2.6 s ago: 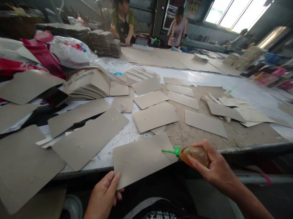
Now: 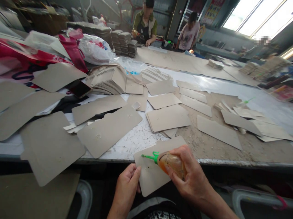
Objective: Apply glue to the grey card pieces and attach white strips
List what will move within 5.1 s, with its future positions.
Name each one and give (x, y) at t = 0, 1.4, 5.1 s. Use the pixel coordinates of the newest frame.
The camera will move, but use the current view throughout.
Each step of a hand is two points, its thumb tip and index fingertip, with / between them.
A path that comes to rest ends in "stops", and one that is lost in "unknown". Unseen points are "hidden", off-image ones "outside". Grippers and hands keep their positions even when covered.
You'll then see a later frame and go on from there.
glue bottle with green nozzle: (171, 164) (210, 152) hidden
grey card piece: (160, 164) (167, 165) hidden
left hand: (144, 165)/(143, 172) (144, 166)/(143, 168) (156, 119)/(145, 117)
right hand: (172, 167)/(169, 158) (207, 151)/(211, 147) unknown

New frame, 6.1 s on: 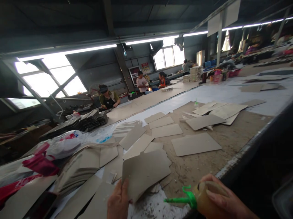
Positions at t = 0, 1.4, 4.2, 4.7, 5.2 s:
glue bottle with green nozzle: (207, 198) outside (188, 200) (189, 200) (180, 197)
grey card piece: (146, 173) outside hidden hidden outside
left hand: (127, 181)/(129, 183) outside unknown
right hand: (208, 190)/(205, 189) outside (184, 201)/(183, 192) (188, 203)/(188, 194) (175, 198)/(179, 185)

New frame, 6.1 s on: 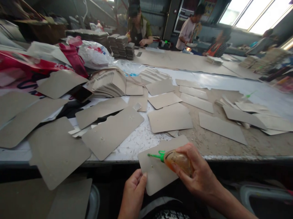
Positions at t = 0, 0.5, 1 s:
glue bottle with green nozzle: (177, 162) (193, 156) (176, 162)
right hand: (177, 163)/(176, 156) (191, 156)/(192, 149) (175, 163)/(175, 156)

